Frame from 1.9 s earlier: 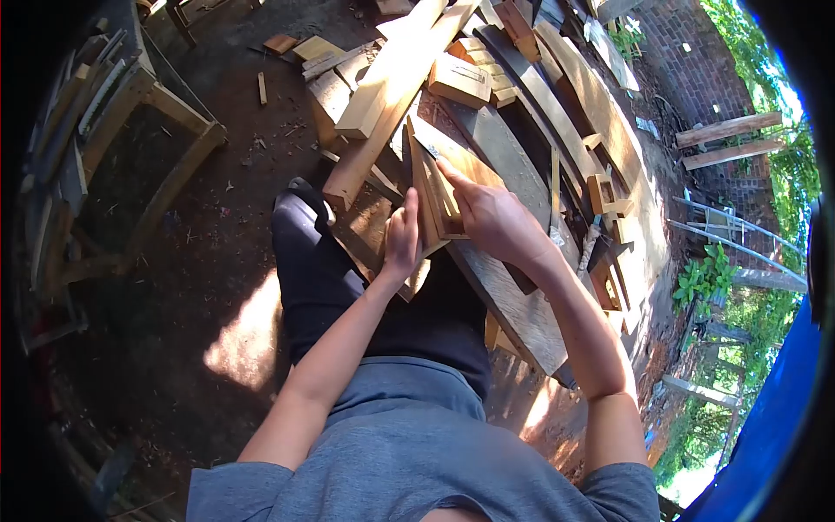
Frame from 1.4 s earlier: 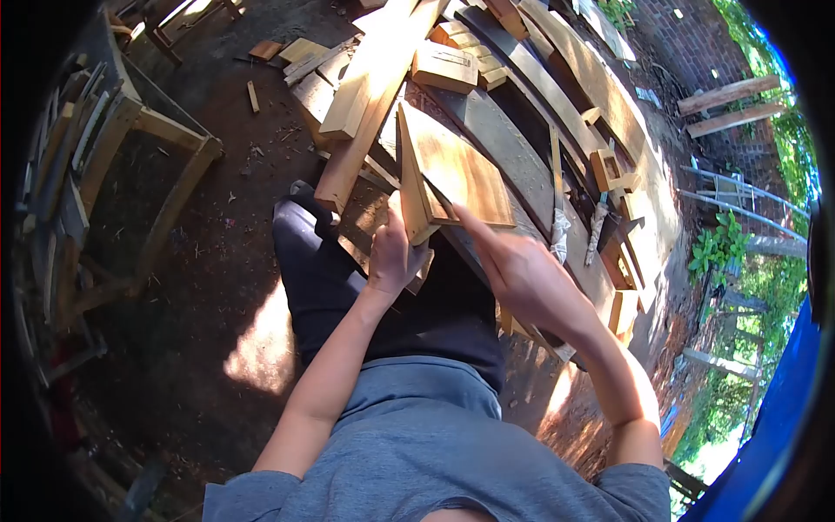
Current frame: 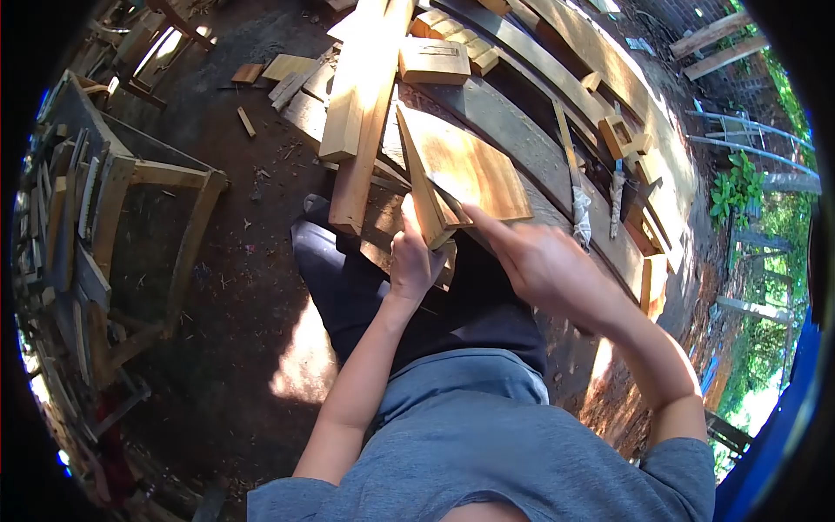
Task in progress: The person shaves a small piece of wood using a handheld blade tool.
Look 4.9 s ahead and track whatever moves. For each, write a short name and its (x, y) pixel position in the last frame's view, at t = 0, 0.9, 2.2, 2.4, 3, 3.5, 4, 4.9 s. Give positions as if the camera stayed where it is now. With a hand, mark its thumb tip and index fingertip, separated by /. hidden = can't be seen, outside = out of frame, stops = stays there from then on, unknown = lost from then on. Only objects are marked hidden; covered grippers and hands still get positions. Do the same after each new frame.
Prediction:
wood-handled chisel: (498, 245) (491, 229) (515, 268) (485, 210) (500, 246) (480, 213) (493, 236) (505, 247)
right hand: (503, 248)/(476, 207) (498, 239)/(470, 194) (520, 282)/(493, 238) (488, 226)/(465, 184) (510, 261)/(477, 211) (485, 232)/(458, 182) (498, 245)/(471, 199) (508, 254)/(482, 214)

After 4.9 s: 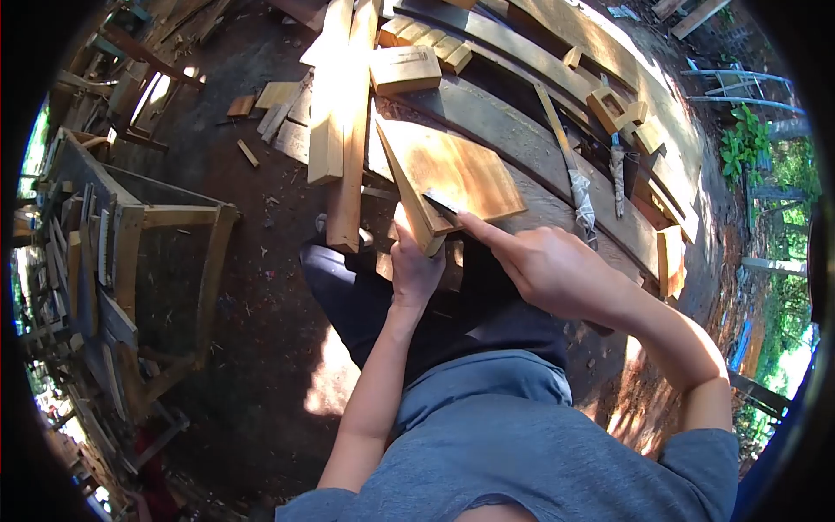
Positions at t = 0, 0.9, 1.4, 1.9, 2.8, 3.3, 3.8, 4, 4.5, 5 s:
wood-handled chisel: (496, 245) (471, 220) (463, 209) (487, 233) (493, 247) (486, 246) (471, 230) (438, 183) (461, 195) (490, 244)
right hand: (500, 253)/(468, 216) (478, 228)/(444, 188) (466, 219)/(434, 177) (494, 248)/(459, 204) (501, 262)/(466, 220) (500, 267)/(464, 223) (489, 250)/(446, 204) (445, 197)/(409, 154) (462, 201)/(431, 162) (494, 255)/(455, 206)

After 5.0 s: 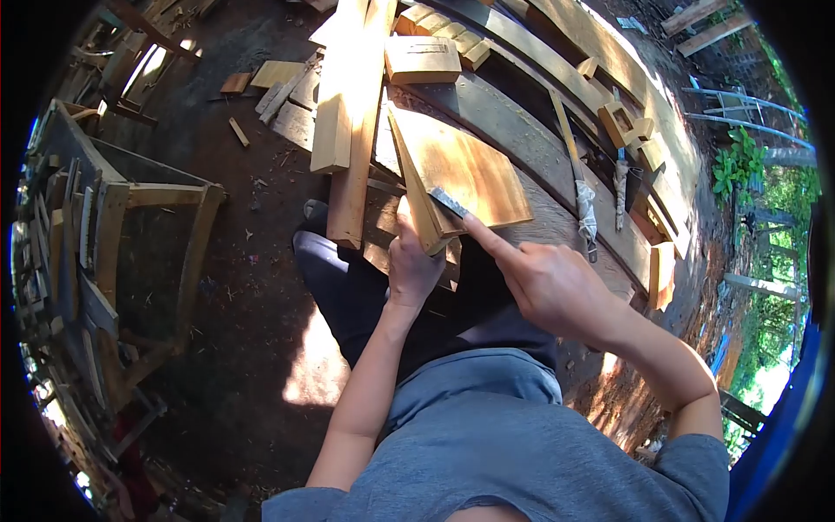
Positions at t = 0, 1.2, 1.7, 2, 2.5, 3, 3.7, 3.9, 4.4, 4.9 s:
angular wooden block: (455, 174) (449, 173) (474, 265) (452, 280) (480, 178) (480, 147) (487, 145) (496, 130) (502, 126) (524, 144)
wood-handled chisel: (504, 252) (515, 163) (555, 182) (532, 198) (552, 188) (573, 177) (561, 185) (569, 186) (604, 195) (574, 247)
left hand: (441, 239)/(408, 209) (432, 238)/(398, 204) (411, 274)/(417, 232) (403, 225)/(403, 226) (498, 247)/(467, 222) (497, 205)/(493, 203) (450, 151)/(468, 137) (469, 118)/(482, 115) (497, 123)/(494, 118) (520, 167)/(506, 152)
right hand: (507, 264)/(471, 211) (499, 175)/(478, 131) (531, 157)/(521, 121) (539, 237)/(540, 269) (554, 211)/(527, 239) (581, 233)/(543, 223) (533, 196)/(538, 182) (539, 204)/(545, 198) (600, 227)/(617, 190) (567, 268)/(586, 231)

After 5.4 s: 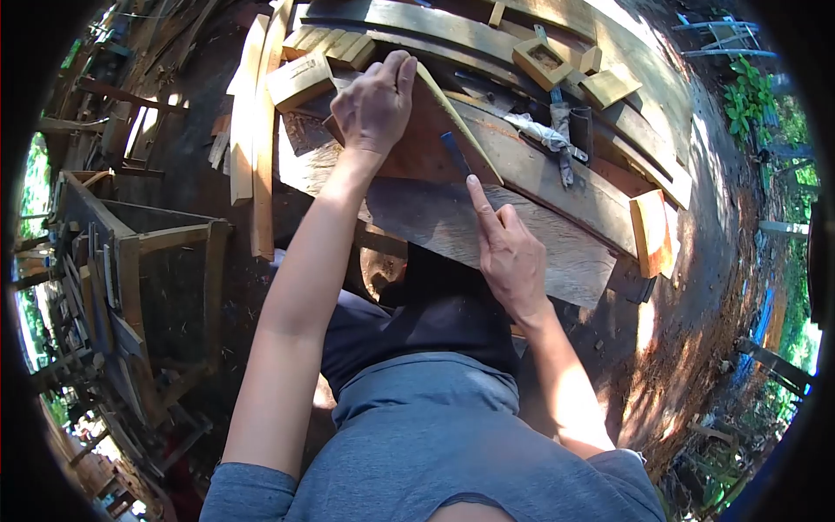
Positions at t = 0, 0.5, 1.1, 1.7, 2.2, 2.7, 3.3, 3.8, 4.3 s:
angular wooden block: (424, 130) (407, 127) stops
wood-handled chisel: (485, 209) (489, 196) (479, 166) (490, 180) (475, 168) (493, 202) (459, 150) (481, 165) (493, 187)
left hand: (415, 59)/(404, 55) (401, 54)/(395, 52) (379, 54)/(377, 63) (372, 55)/(371, 69) stops
right hand: (485, 230)/(472, 181) (489, 216)/(471, 168) (492, 196)/(461, 143) (499, 207)/(469, 155) (473, 181)/(456, 132) (488, 212)/(478, 162) (475, 177)/(436, 125) (497, 190)/(460, 132) (501, 206)/(465, 151)

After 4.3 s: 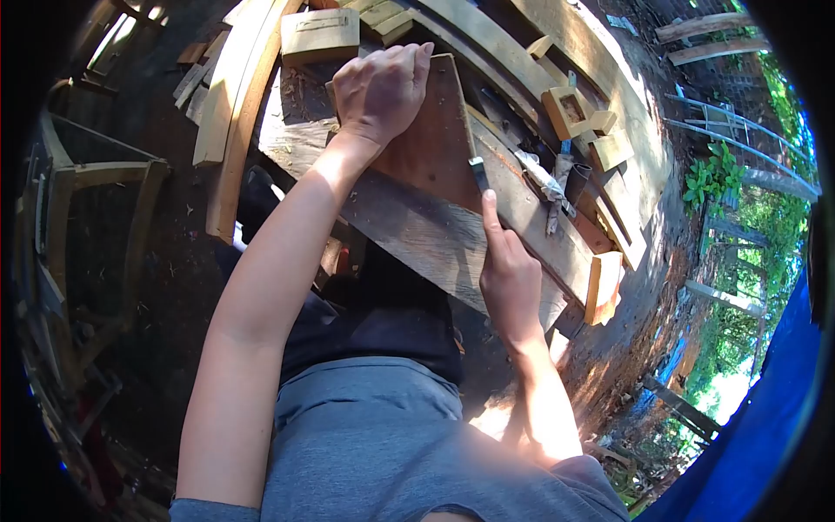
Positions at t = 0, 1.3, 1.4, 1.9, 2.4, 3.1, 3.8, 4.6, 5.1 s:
wood-handled chisel: (498, 227) (489, 180) (481, 155) (496, 193) (496, 202) (484, 133) (502, 222) (503, 233) (495, 194)
right hand: (496, 244)/(487, 186) (491, 210)/(482, 146) (484, 195)/(473, 130) (498, 224)/(487, 164) (493, 223)/(482, 163) (483, 165)/(474, 102) (498, 246)/(489, 194) (499, 252)/(489, 202) (496, 223)/(483, 165)

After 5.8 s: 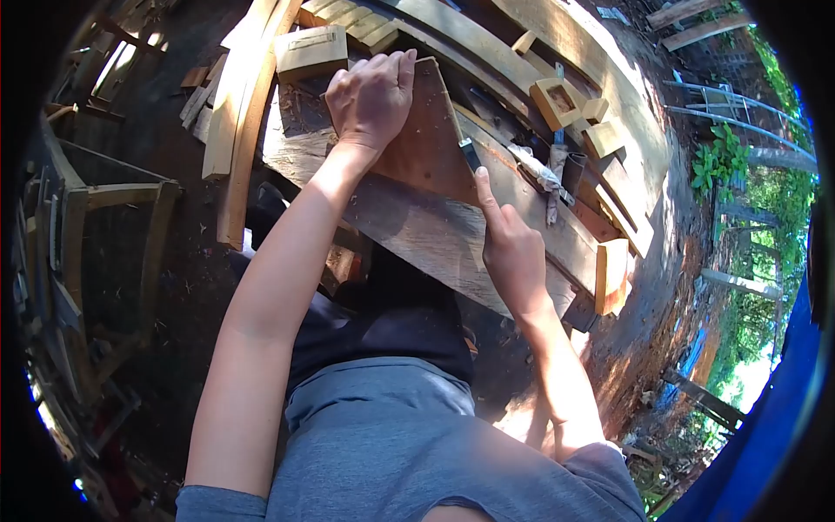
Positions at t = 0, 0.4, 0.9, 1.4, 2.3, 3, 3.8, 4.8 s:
wood-handled chisel: (494, 202) (492, 199) (492, 194) (485, 174) (476, 156) (495, 201) (488, 197) (503, 245)
right hand: (496, 219)/(477, 162) (494, 217)/(475, 161) (494, 222)/(475, 167) (490, 202)/(469, 145) (483, 186)/(466, 128) (495, 225)/(481, 166) (489, 217)/(476, 158) (503, 263)/(491, 211)

